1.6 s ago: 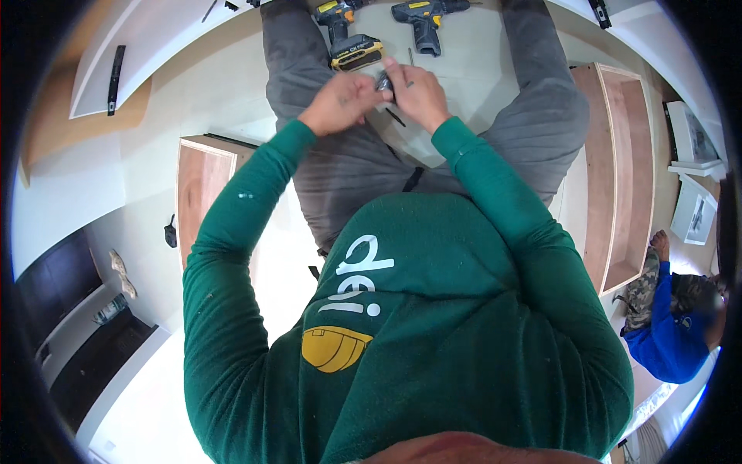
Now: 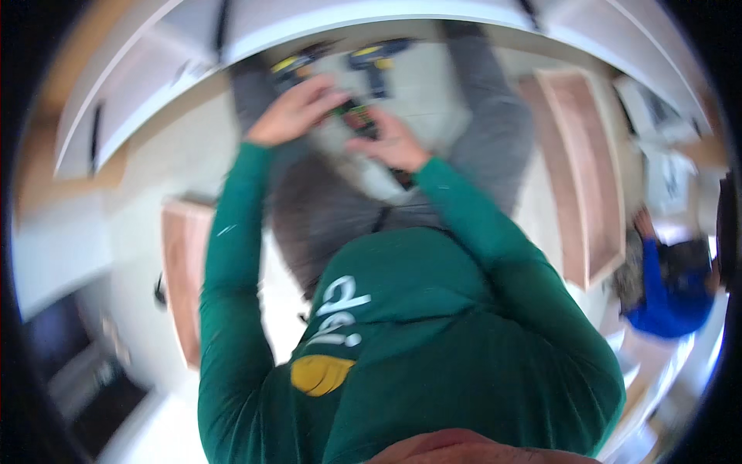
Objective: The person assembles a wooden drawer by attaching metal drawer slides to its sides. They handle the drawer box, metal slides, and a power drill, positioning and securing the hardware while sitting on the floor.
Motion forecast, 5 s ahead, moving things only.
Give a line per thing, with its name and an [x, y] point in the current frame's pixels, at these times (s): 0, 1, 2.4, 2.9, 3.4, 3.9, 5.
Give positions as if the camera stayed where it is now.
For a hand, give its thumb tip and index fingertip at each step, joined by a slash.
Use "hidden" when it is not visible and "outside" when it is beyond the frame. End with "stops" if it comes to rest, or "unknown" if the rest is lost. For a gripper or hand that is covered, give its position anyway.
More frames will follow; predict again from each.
black metal drawer slide: [373, 135] [394, 141] [367, 162] [393, 154] [320, 156] [257, 142] [324, 190]
black metal drawer slide: [373, 135] [394, 141] [370, 162] [393, 154] [320, 156] [258, 145] [324, 190]
black and green label card: [357, 116] [405, 88] [327, 92] [355, 119] [386, 152] stops
clear plastic bag: [373, 137] [384, 154] [360, 168] [395, 152] [339, 170] [407, 109] hidden
clear plastic wrap: hidden hidden hidden hidden hidden [257, 142] [316, 129]
left hand: [339, 95]/[330, 102] [359, 176]/[348, 185] [346, 86]/[339, 85] [346, 104]/[332, 96] [281, 102]/[299, 113] [205, 126]/[233, 116] [309, 144]/[335, 153]
right hand: [349, 147]/[352, 120] [401, 93]/[394, 101] [356, 152]/[351, 163] [397, 166]/[374, 160] [334, 170]/[324, 186] [402, 142]/[413, 131] [334, 119]/[323, 106]

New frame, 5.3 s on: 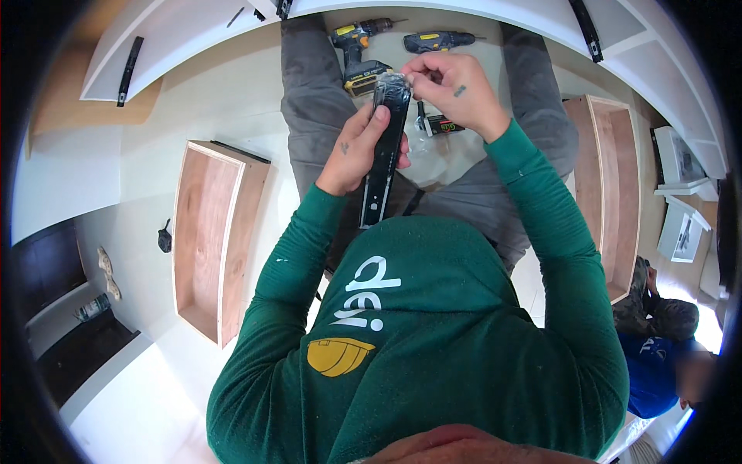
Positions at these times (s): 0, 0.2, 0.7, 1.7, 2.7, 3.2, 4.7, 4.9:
black metal drawer slide: [384, 148] [383, 154] [368, 168] [351, 141] [282, 110] [308, 101] [440, 98] [448, 84]
black metal drawer slide: [384, 148] [383, 154] [368, 168] [351, 141] [284, 112] [315, 100] [443, 105] [451, 90]
clear plastic wrap: [394, 87] [402, 88] [410, 108] [394, 102] [380, 165] [419, 102] [395, 181] [386, 169]
left hand: [386, 104]/[400, 117] [401, 110]/[406, 119] [405, 136]/[399, 147] [373, 91]/[376, 104] [224, 83]/[260, 76] [277, 60]/[292, 62] [394, 151]/[388, 157] [396, 129]/[388, 135]
right hand: [411, 81]/[402, 70] [409, 89]/[403, 80] [414, 105]/[413, 108] [413, 78]/[409, 91] [422, 175]/[435, 179] [415, 124]/[415, 99] [481, 35]/[490, 36] [501, 28]/[510, 30]

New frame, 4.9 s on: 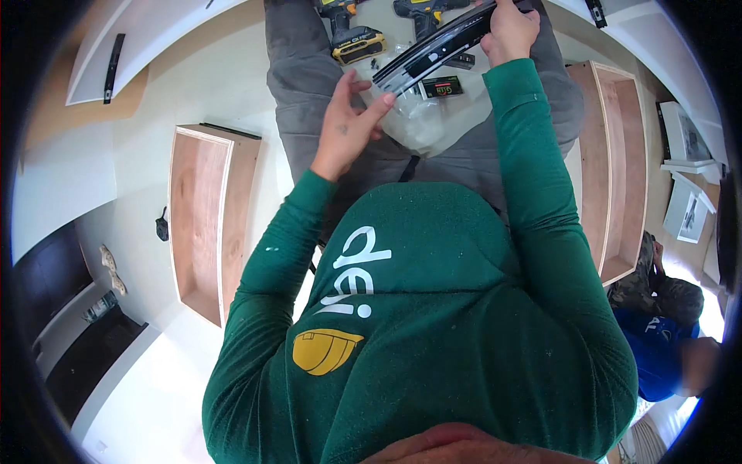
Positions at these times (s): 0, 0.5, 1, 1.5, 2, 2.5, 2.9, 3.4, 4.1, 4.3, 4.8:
black metal drawer slide: [441, 45] [461, 54] [440, 60] [441, 47] [443, 48] [426, 75] [425, 82] [430, 100] [514, 77] [512, 83] [448, 68]
black metal drawer slide: [444, 52] [465, 60] [442, 66] [444, 52] [446, 53] [430, 79] [429, 87] [435, 105] [516, 82] [514, 87] [453, 72]
clear plastic wrap: [377, 135] [349, 105] hidden hidden hidden hidden hidden hidden [413, 62] [404, 70] [382, 76]
left hand: [386, 93]/[379, 100] [334, 89]/[351, 99] [401, 82]/[392, 61] [373, 51]/[372, 46] [384, 64]/[380, 49] [408, 87]/[401, 87] [400, 82]/[391, 91] [371, 95]/[380, 114] [423, 68]/[417, 58] [421, 100]/[417, 79] [447, 55]/[447, 72]
right hand: outside [511, 10]/[520, 20] [496, 23]/[499, 32] [512, 19]/[518, 29] [508, 12]/[511, 20] [464, 21]/[458, 26] [463, 33]/[453, 37] [451, 38]/[456, 43] [570, 39]/[567, 47] [564, 41]/[561, 51] outside/[478, 10]

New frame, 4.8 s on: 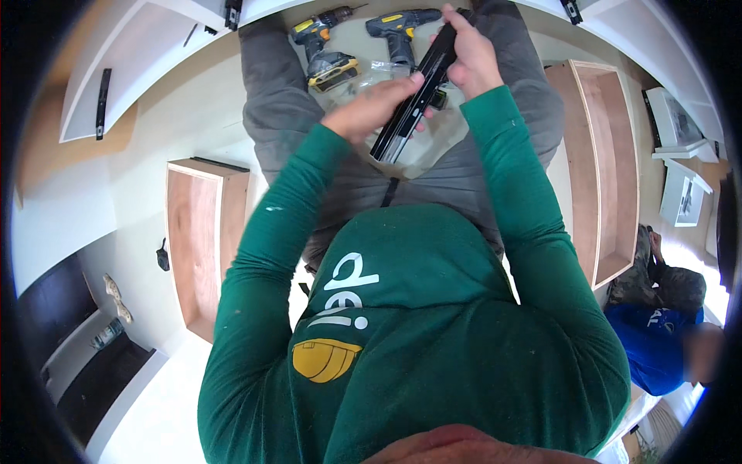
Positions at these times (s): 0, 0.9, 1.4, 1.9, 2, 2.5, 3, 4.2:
black metal drawer slide: [417, 88] [394, 116] [402, 109] [412, 95] [411, 95] [396, 82] [386, 82] [352, 73]
black metal drawer slide: [423, 92] [401, 118] [410, 110] [418, 99] [417, 99] [435, 99] [470, 92] [500, 73]
left hand: [413, 76]/[417, 92] [392, 107]/[397, 123] [407, 99]/[405, 120] [415, 72]/[421, 100] [414, 72]/[420, 99] [393, 66]/[418, 78] [359, 50]/[418, 69] [326, 47]/[371, 69]
right hand: [449, 12]/[444, 23] [411, 64]/[407, 72] [421, 55]/[417, 60] [436, 36]/[437, 46] [434, 37]/[437, 46] [437, 38]/[439, 45] [512, 36]/[480, 11] [555, 44]/[536, 14]

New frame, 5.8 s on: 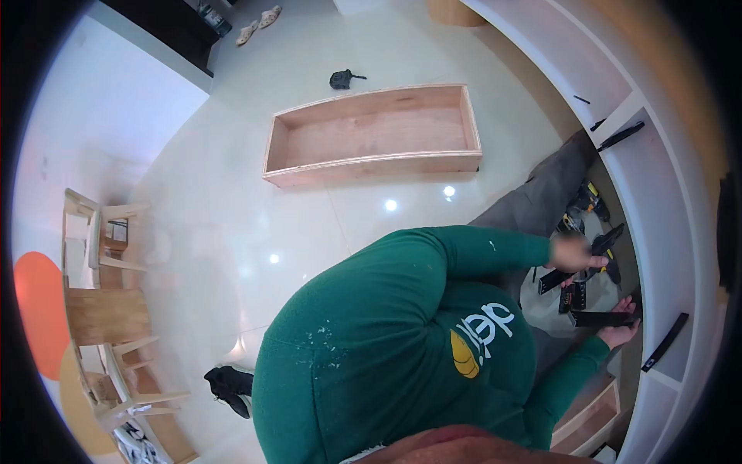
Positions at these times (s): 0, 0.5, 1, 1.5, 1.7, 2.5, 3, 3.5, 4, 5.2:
black metal drawer slide: [582, 258] [574, 258] [589, 265] [592, 272] [591, 264] [592, 265] [598, 268] [603, 265] [614, 262] [610, 258]
black metal drawer slide: [605, 319] [590, 310] [602, 351] [595, 375] [591, 370] [600, 360] [606, 334] stops
left hand: [605, 263]/[583, 275] [592, 257]/[578, 267] [605, 263]/[587, 272] [610, 270]/[591, 278] [608, 265]/[590, 269] [609, 246]/[595, 276] [607, 246]/[603, 278] [610, 261]/[604, 272] [608, 279]/[606, 254] [608, 276]/[609, 252]
right hand: [638, 318]/[633, 303] [627, 323]/[626, 316] [636, 369]/[634, 358] [631, 391]/[626, 381] [630, 384]/[626, 373] [647, 355]/[649, 328] [652, 322]/[648, 286] [653, 325]/[650, 292] [652, 328]/[651, 297] [649, 324]/[646, 296]

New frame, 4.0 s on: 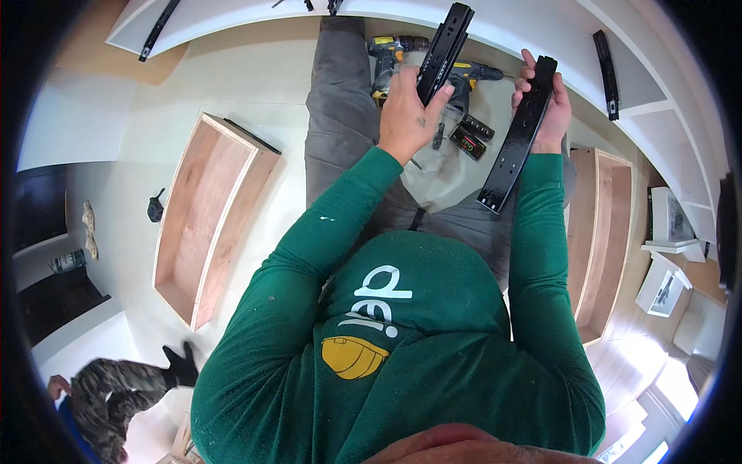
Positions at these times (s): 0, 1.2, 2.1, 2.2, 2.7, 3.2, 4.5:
black metal drawer slide: [436, 72] [429, 73] [428, 83] [429, 83] [428, 100] [427, 101] [424, 112]
black metal drawer slide: [521, 136] [515, 137] [502, 140] [501, 141] [501, 147] [501, 144] [466, 144]
left hand: [448, 91]/[421, 74] [446, 88]/[423, 69] [446, 89]/[432, 81] [446, 89]/[433, 83] [444, 91]/[428, 85] [443, 85]/[427, 81] [421, 98]/[425, 103]
right hand: [558, 76]/[523, 53] [551, 76]/[517, 58] [546, 88]/[518, 68] [547, 90]/[519, 71] [547, 93]/[523, 78] [544, 91]/[519, 78] [465, 90]/[461, 95]

